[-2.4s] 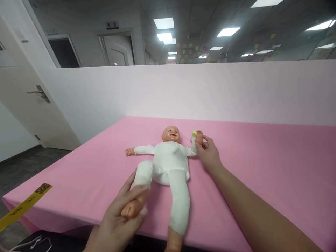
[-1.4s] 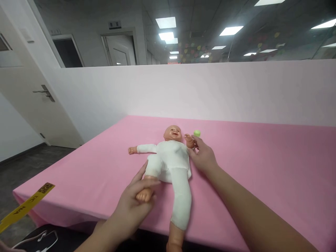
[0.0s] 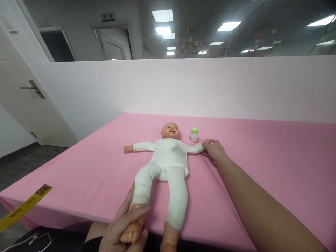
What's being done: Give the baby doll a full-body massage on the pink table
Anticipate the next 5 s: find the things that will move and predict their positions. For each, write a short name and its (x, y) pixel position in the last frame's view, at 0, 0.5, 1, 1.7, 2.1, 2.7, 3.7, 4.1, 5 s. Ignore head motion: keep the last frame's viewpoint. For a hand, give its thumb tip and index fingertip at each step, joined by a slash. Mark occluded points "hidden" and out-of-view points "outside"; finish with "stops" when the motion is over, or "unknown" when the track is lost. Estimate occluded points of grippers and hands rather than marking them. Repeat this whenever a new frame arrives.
left hand: (143, 229)/(143, 210) (149, 209)/(150, 192) (163, 160)/(163, 150) (146, 208)/(152, 188) (141, 238)/(146, 213) (157, 177)/(158, 165) (155, 235)/(159, 212) (153, 237)/(155, 212) (163, 166)/(162, 156)
right hand: (202, 144)/(208, 141) (192, 143)/(195, 133) (177, 152)/(173, 153) (196, 141)/(201, 133) (202, 145)/(208, 142) (181, 150)/(177, 144) (199, 138)/(207, 134) (203, 142)/(207, 140) (176, 151)/(172, 152)

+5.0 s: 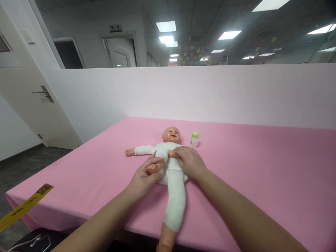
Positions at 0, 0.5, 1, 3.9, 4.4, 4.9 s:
left hand: (163, 170)/(163, 160) (147, 221)/(150, 200) (139, 243)/(143, 216) (138, 150)/(131, 146) (139, 153)/(136, 149) (154, 140)/(150, 136)
right hand: (176, 155)/(173, 156) (200, 144)/(207, 138) (205, 148)/(213, 144) unknown

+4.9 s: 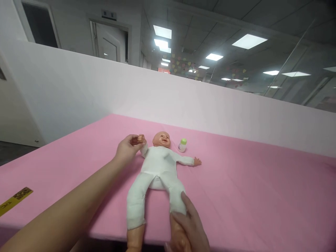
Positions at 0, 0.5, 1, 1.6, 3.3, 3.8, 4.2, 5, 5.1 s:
left hand: (145, 143)/(141, 138) (159, 153)/(164, 150) (143, 143)/(141, 142) (139, 141)/(138, 142) unknown
right hand: (172, 236)/(174, 214) (167, 179)/(168, 166) (172, 193)/(173, 179) (176, 245)/(169, 227) (178, 246)/(172, 218) (172, 251)/(166, 219) (170, 208)/(169, 186) (168, 204)/(168, 185) (170, 217)/(169, 194)

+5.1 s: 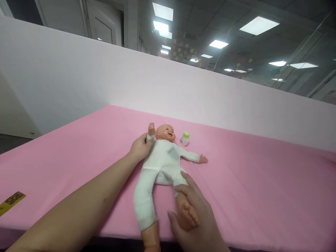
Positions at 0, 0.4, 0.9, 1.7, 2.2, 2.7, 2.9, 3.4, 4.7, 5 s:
left hand: (153, 139)/(152, 140) (147, 135)/(147, 138) (157, 146)/(160, 136) (156, 147)/(161, 137) unknown
right hand: (175, 214)/(174, 191) (173, 236)/(167, 212) (174, 222)/(174, 197) (166, 177)/(168, 164) (176, 227)/(176, 203) (175, 228)/(174, 204) (176, 205)/(177, 187) (169, 173)/(170, 159) (174, 211)/(174, 192) (171, 180)/(170, 164)

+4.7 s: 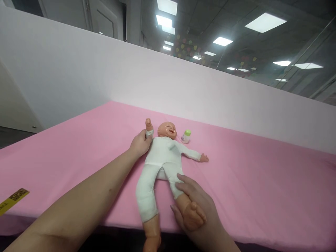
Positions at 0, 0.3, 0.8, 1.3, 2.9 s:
left hand: (151, 136)/(149, 136) (156, 142)/(160, 133) (151, 136)/(150, 134) (141, 132)/(138, 131) (136, 130)/(133, 130)
right hand: (176, 204)/(176, 187) (173, 176)/(172, 161) (175, 179)/(175, 164) (176, 226)/(167, 204) (183, 222)/(182, 193)

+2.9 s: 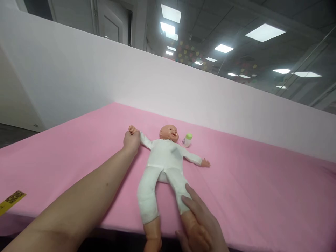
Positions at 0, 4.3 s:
baby doll with white cloth body: (166, 157) (162, 150)
right hand: (184, 227)/(183, 197) (172, 152)/(174, 160)

